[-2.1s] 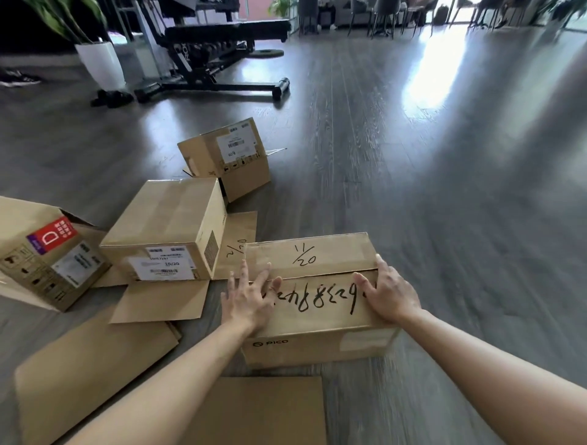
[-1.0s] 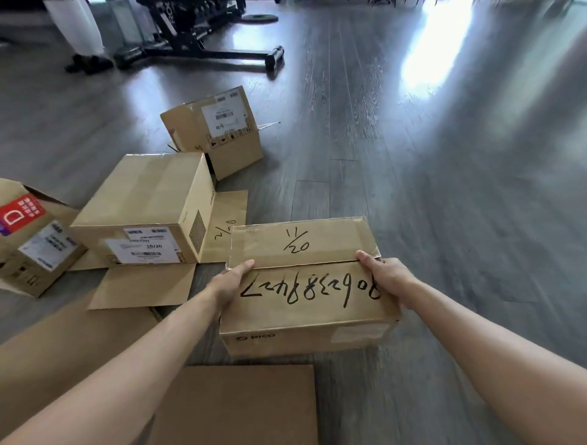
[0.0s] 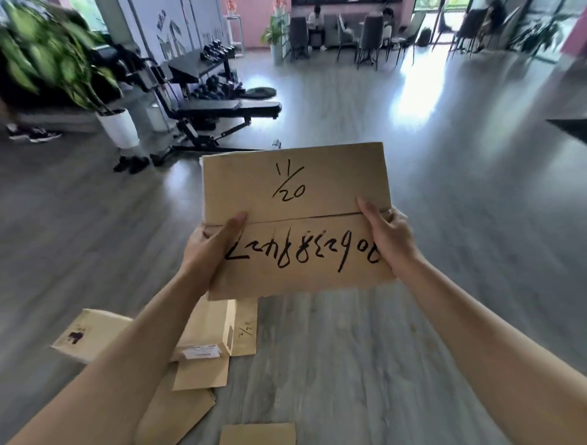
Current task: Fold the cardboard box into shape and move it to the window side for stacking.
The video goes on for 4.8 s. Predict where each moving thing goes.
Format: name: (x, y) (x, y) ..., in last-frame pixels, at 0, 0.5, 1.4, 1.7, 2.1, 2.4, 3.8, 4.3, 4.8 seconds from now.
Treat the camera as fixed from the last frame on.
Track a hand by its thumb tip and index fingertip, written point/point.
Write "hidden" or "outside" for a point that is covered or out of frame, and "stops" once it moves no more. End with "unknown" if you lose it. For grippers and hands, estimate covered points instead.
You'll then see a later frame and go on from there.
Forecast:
cardboard box marked 11/20: (297, 220) outside hidden hidden hidden hidden hidden hidden hidden
left hand: (240, 204)/(229, 212) outside unknown
right hand: (363, 186)/(363, 205) outside unknown

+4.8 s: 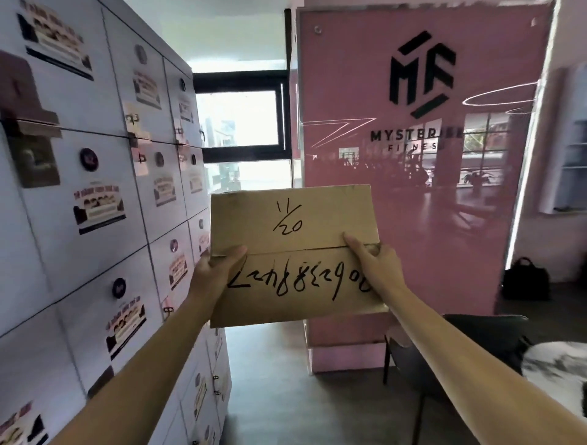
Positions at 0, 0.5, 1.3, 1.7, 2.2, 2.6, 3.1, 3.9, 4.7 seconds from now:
cardboard box marked 11/20: (296, 254) (279, 228) (254, 216) (247, 214) (238, 213) (230, 216) (219, 227) (213, 262) (215, 274)
left hand: (247, 242)/(232, 244) (251, 223)/(242, 227) (238, 213)/(232, 216) (233, 212)/(229, 216) (226, 210)/(224, 214) (219, 212)/(216, 217) (210, 224)/(207, 229) (204, 261)/(198, 266) (211, 273)/(202, 271)
right hand: (344, 232)/(352, 249) (304, 214)/(309, 219) (268, 208)/(272, 216) (258, 206)/(261, 212) (248, 207)/(251, 212) (239, 210)/(242, 216) (228, 221)/(231, 228) (222, 257)/(225, 261) (226, 272)/(230, 276)

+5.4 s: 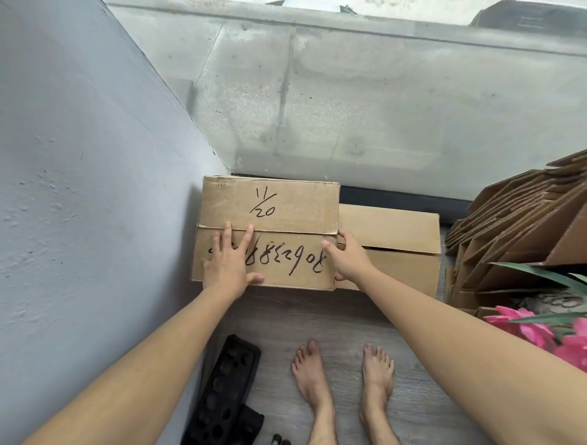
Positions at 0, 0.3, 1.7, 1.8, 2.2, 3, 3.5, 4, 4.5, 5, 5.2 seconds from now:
right hand: (323, 240)/(334, 230) (335, 256)/(356, 239) unknown

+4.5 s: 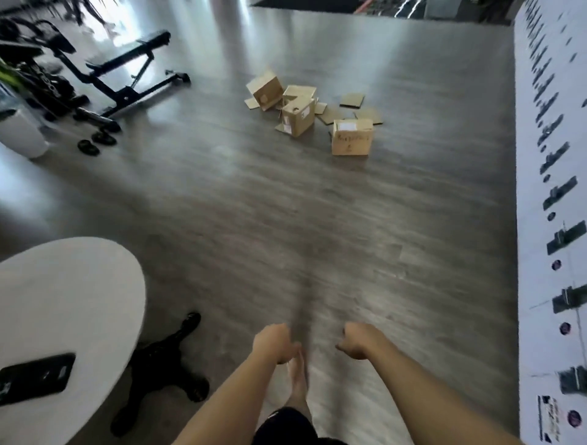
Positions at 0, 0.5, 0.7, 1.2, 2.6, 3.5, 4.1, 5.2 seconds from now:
left hand: (298, 342)/(285, 340) (309, 214)/(300, 213) (319, 189)/(309, 189) (309, 137)/(302, 141) (260, 73)/(254, 79) (236, 44)/(231, 50) (225, 37)/(222, 42) (251, 81)/(250, 89)
right hand: (334, 342)/(347, 345) (336, 213)/(347, 213) (345, 190)/(354, 192) (324, 134)/(331, 137) (267, 66)/(272, 70) (243, 41)/(248, 46) (234, 40)/(239, 45) (266, 75)/(274, 72)

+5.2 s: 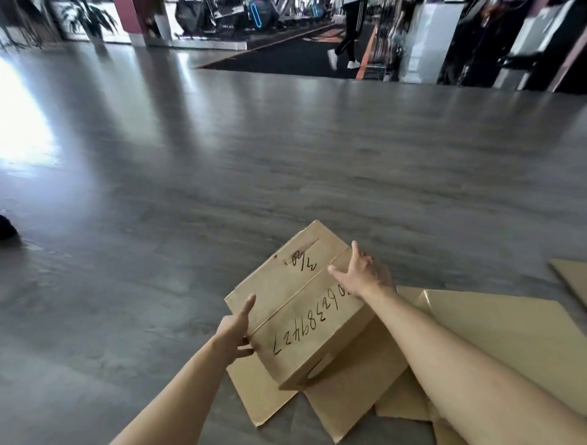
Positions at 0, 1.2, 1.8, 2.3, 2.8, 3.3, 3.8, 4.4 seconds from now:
cardboard box marked 3/20: (307, 307) (240, 256) (262, 287) (262, 290) (265, 247) (271, 273) (272, 281) (271, 289)
left hand: (255, 296)/(250, 322) (200, 267)/(165, 258) (225, 333)/(207, 318) (196, 279)/(193, 292) (224, 295)/(193, 272) (229, 317)/(210, 304) (245, 348)/(206, 323) (238, 329)/(199, 298)
right hand: (328, 263)/(356, 238) (288, 242)/(309, 223) (299, 311)/(319, 283) (308, 255)/(322, 255) (307, 269)/(329, 246) (311, 303)/(333, 280) (317, 347)/(319, 314) (329, 325)/(345, 280)

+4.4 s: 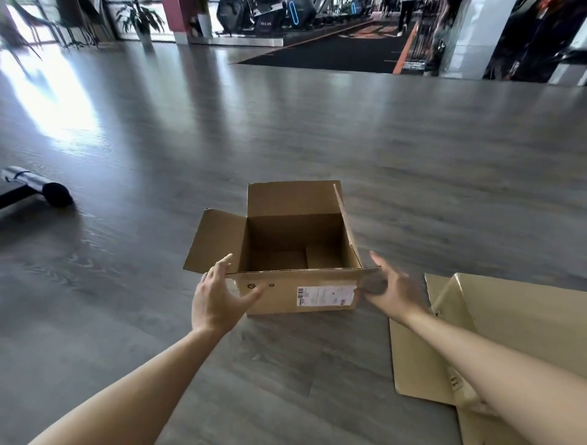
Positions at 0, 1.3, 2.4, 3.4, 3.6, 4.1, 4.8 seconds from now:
left hand: (266, 284)/(231, 255) (265, 285)/(213, 265) (288, 281)/(259, 246) (294, 255)/(268, 251) (294, 231)/(270, 219) (271, 234)/(250, 215) (271, 253)/(257, 236)
right hand: (354, 293)/(373, 252) (321, 278)/(348, 239) (318, 285)/(333, 258) (324, 293)/(326, 240) (317, 256)/(329, 211) (313, 234)/(336, 211) (313, 248)/(333, 231)

